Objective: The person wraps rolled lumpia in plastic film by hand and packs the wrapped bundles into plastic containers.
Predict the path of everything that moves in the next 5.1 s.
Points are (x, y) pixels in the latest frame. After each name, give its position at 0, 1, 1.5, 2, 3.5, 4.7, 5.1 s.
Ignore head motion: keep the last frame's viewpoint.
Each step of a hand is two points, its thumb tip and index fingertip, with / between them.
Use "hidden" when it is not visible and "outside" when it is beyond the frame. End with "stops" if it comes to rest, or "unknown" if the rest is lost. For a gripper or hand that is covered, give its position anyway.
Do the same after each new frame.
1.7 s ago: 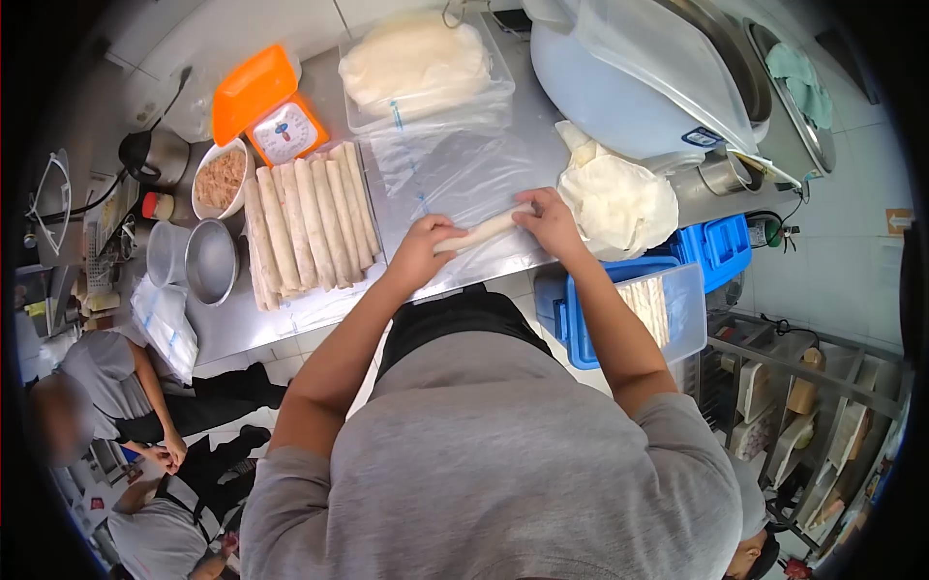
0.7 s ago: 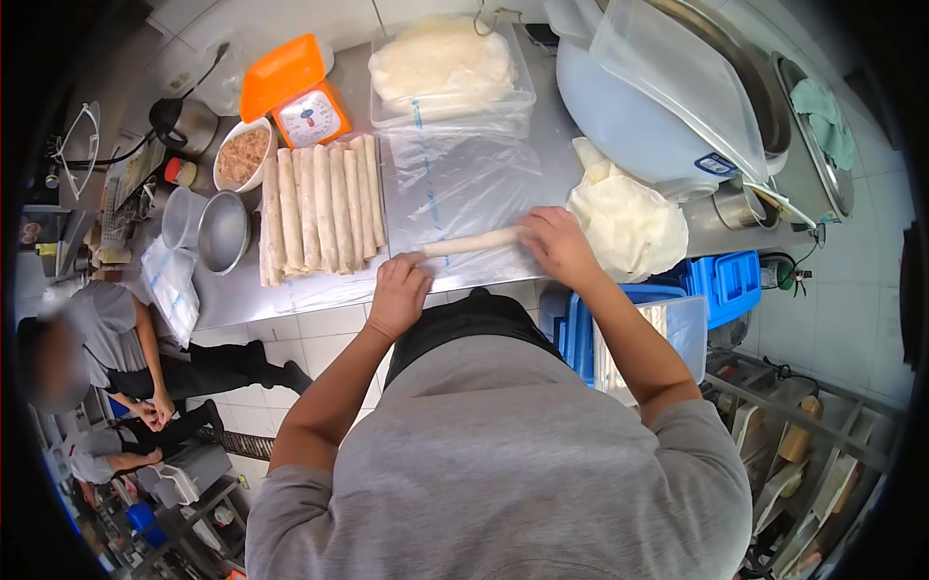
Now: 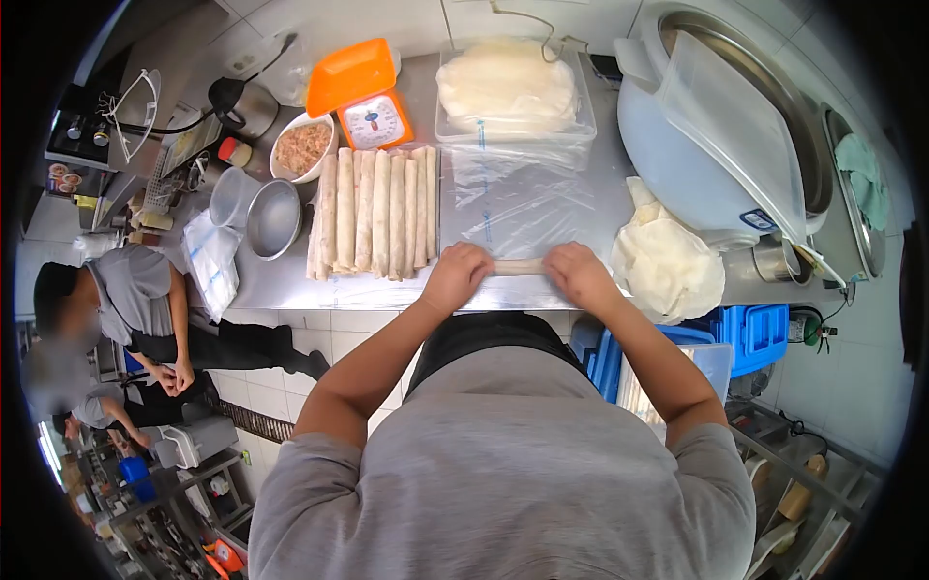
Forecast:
rolled lumpia: (518, 267) (518, 250) (512, 250) (498, 253) (535, 257) (506, 263) (506, 263)
rolled lumpia: hidden hidden hidden (331, 213) (532, 245) (505, 251) (505, 251)
clear plastic sheet with blue print: (518, 215) (521, 206) (510, 205) (500, 206) (519, 210) (506, 213) (506, 213)
left hand: (490, 267)/(487, 258) (492, 235)/(490, 223) (485, 244)/(479, 227) (323, 201)/(314, 202) (506, 267)/(507, 244) (332, 210)/(318, 202) (440, 276)/(438, 245)
right hand: (554, 272)/(547, 261) (558, 259)/(546, 239) (553, 257)/(542, 228) (528, 227)/(516, 202) (566, 258)/(563, 237) (546, 247)/(545, 221) (488, 215)/(484, 196)

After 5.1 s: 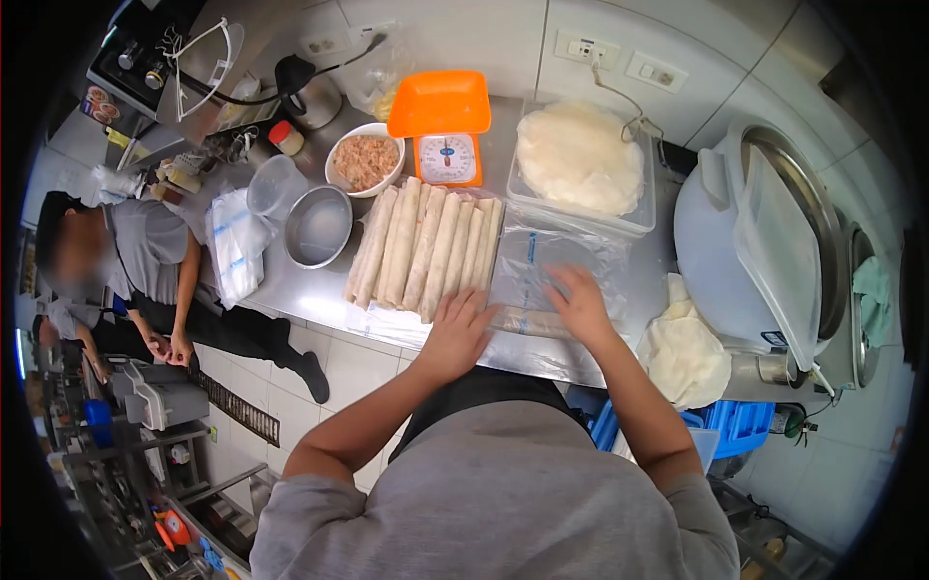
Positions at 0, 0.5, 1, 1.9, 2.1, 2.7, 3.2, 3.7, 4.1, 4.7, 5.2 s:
rolled lumpia: (534, 326) (534, 326) (534, 326) (534, 326) (534, 326) (534, 326) (534, 326) (551, 332) (558, 295) (557, 291) (547, 307)
rolled lumpia: (536, 315) (536, 315) (536, 315) (536, 315) (536, 315) (536, 315) (536, 315) (554, 321) (562, 282) (560, 280) (551, 303)
rolled lumpia: hidden (442, 256) (433, 240) (435, 248) (447, 245) (453, 254) (567, 299) (556, 308) (565, 270) (565, 270) (554, 300)
clear plastic sheet with blue print: (559, 283) (559, 283) (559, 283) (559, 283) (559, 283) (559, 283) (559, 283) (560, 290) (564, 269) (564, 279) (552, 307)
left hand: (488, 336)/(495, 307) (402, 321)/(404, 306) (424, 298)/(427, 276) (391, 271)/(392, 240) (399, 301)/(404, 277) (448, 290)/(426, 241) (522, 299)/(528, 286) (523, 324)/(527, 301) (533, 242)/(521, 237) (540, 288)/(554, 255) (552, 276)/(554, 270)
right hand: (549, 290)/(549, 270) (449, 215)/(455, 193) (406, 196)/(415, 173) (444, 210)/(453, 189) (460, 203)/(458, 190) (443, 220)/(452, 199) (618, 297)/(612, 290) (584, 336)/(587, 314) (599, 269)/(602, 256) (581, 287)/(585, 269) (575, 338)/(580, 314)

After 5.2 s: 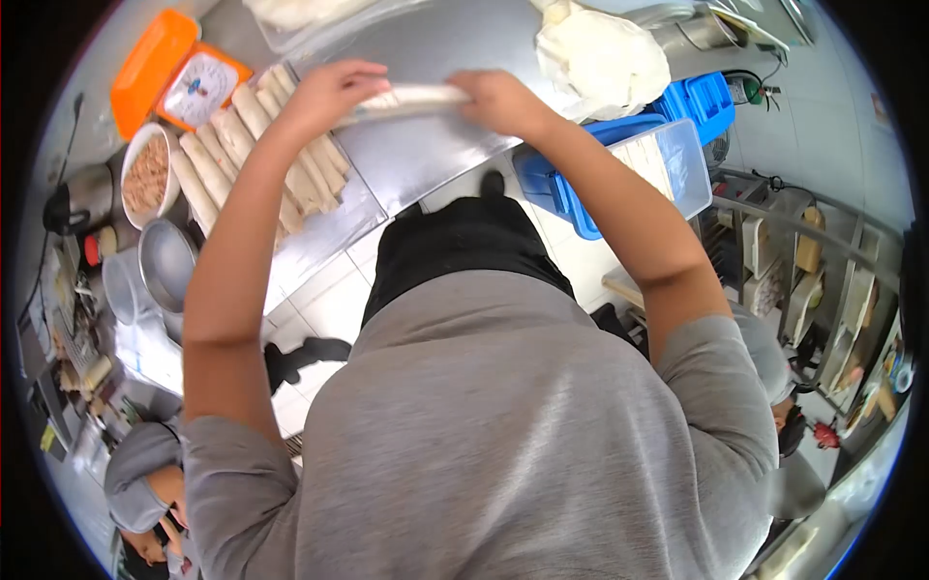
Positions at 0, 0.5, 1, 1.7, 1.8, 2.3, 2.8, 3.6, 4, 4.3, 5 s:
rolled lumpia: (409, 106) (410, 102) (440, 129) (443, 129) (438, 129) (496, 121) (639, 166) hidden hidden hidden hidden
rolled lumpia: (409, 99) (411, 93) (440, 116) (445, 115) (439, 117) (495, 116) (639, 166) hidden hidden hidden hidden
rolled lumpia: (409, 93) (429, 78) (450, 97) (441, 97) (441, 99) (561, 113) (659, 163) hidden hidden hidden hidden
clear plastic sheet with blue print: (409, 99) (423, 89) (439, 101) (442, 110) (440, 113) (548, 117) (659, 163) hidden hidden hidden hidden
clear plastic sheet: hidden hidden hidden hidden hidden hidden hidden hidden (139, 395) (128, 392) (260, 150)
left hand: (375, 69)/(377, 65) (415, 115)/(348, 93) (470, 113)/(461, 86) (406, 127)/(411, 93) (404, 142)/(412, 104) (520, 103)/(520, 84) (610, 173)/(602, 164) (455, 210)/(440, 195) (150, 335)/(137, 343) (116, 404)/(117, 403) (176, 181)/(143, 133)
right hand: (461, 107)/(447, 81) (480, 120)/(466, 87) (468, 72)/(466, 73) (476, 125)/(471, 101) (479, 149)/(470, 110) (591, 148)/(586, 126) (668, 175)/(667, 167) (606, 91)/(602, 76) (360, 140)/(354, 129) (302, 126)/(296, 113) outside

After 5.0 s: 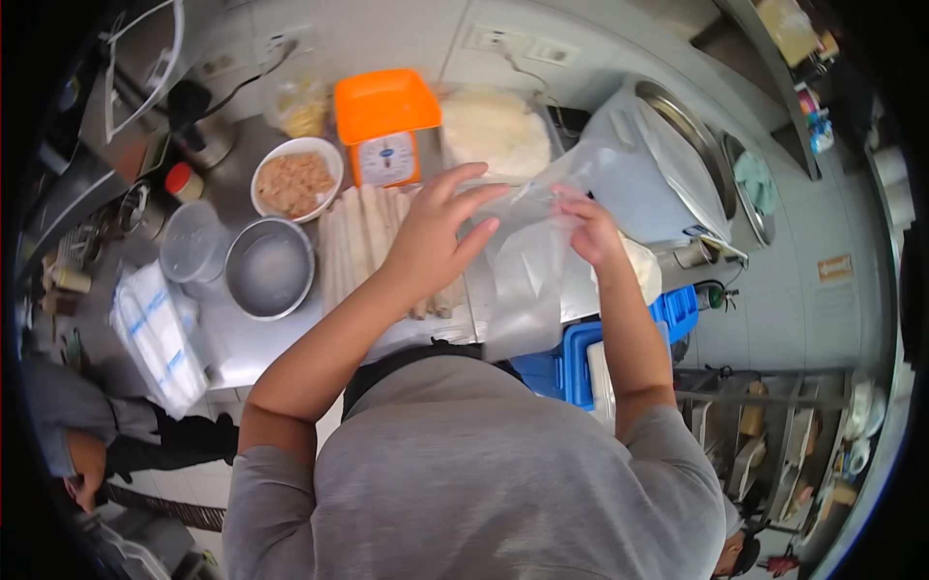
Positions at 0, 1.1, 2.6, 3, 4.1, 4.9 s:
clear plastic sheet: (530, 254) (543, 240) (515, 255) (515, 255) (520, 252) (534, 258)
rolled lumpia: hidden hidden (564, 279) (549, 291) (528, 289) (537, 302)
left hand: (489, 229)/(502, 187) (505, 251)/(510, 228) (537, 299)/(547, 276) (511, 335)/(518, 308) (490, 281)/(495, 273) (515, 314)/(510, 296)
right hand: (567, 204)/(555, 188) (593, 264)/(594, 265) (598, 260)/(587, 253) (588, 306)/(588, 293) (558, 291)/(557, 281) (560, 308)/(561, 294)

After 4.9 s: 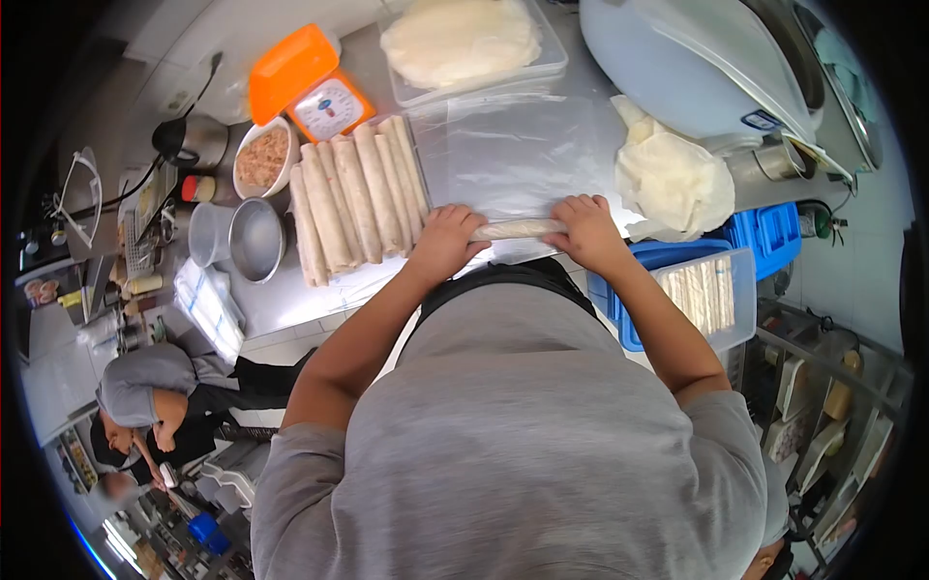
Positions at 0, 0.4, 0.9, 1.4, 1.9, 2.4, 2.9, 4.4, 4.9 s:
rolled lumpia: hidden hidden hidden hidden (303, 230) (303, 216) (302, 208) (524, 197) (522, 208)
left hand: (490, 246)/(484, 224) (475, 185)/(492, 166) (470, 186)/(487, 164) (474, 247)/(469, 232) (460, 205)/(447, 189) (322, 198)/(310, 198) (298, 198)/(308, 189) (473, 199)/(477, 184) (485, 227)/(489, 204)
right hand: (555, 235)/(556, 216) (543, 234)/(545, 203) (568, 241)/(561, 222) (568, 237)/(562, 219) (565, 202)/(562, 192) (541, 180)/(538, 160) (535, 169)/(533, 154) (584, 192)/(576, 181) (571, 223)/(561, 195)

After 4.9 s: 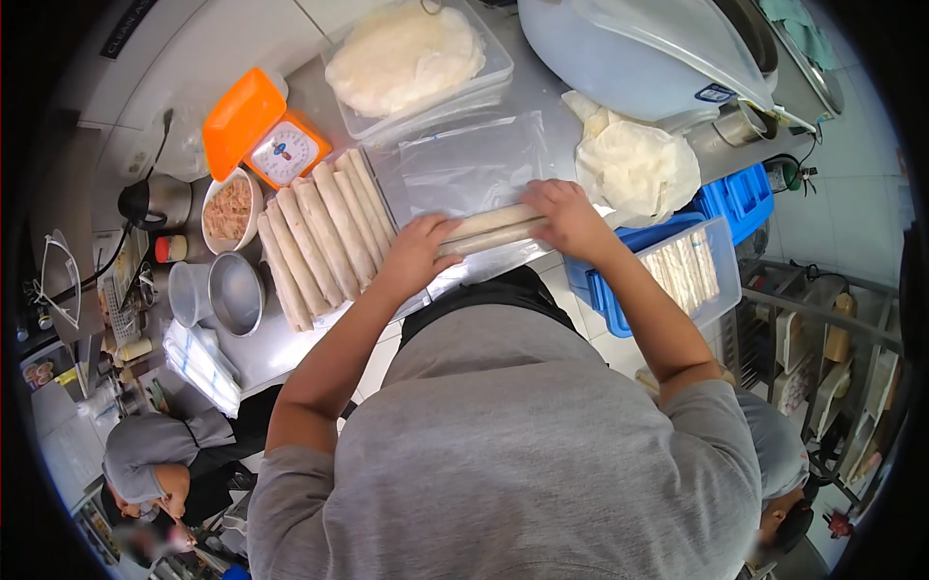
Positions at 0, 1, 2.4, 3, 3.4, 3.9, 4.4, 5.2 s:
clear plastic sheet: (476, 177) (460, 170) (465, 173) (465, 173) (467, 175) (499, 227) (547, 230) (717, 259)
rolled lumpia: (492, 238) (464, 223) (485, 216) (485, 216) (485, 216) (508, 235) (504, 229) (692, 262)
rolled lumpia: (489, 220) (461, 211) (480, 203) (480, 203) (480, 203) (505, 225) (512, 224) (693, 262)
rolled lumpia: hidden hidden (276, 257) (488, 185) (472, 189) (494, 217) (561, 225) (726, 257)
left hand: (456, 249)/(456, 225) (445, 196)/(459, 173) (281, 235)/(281, 232) (466, 200)/(467, 185) (432, 176)/(424, 166) (464, 258)/(468, 226) (522, 215)/(527, 204) (700, 286)/(711, 263)
right hand: (539, 229)/(525, 204) (492, 199)/(484, 182) (425, 189)/(416, 168) (521, 175)/(517, 168) (499, 149)/(491, 140) (532, 244)/(509, 206) (609, 262)/(604, 235) (738, 284)/(741, 276)

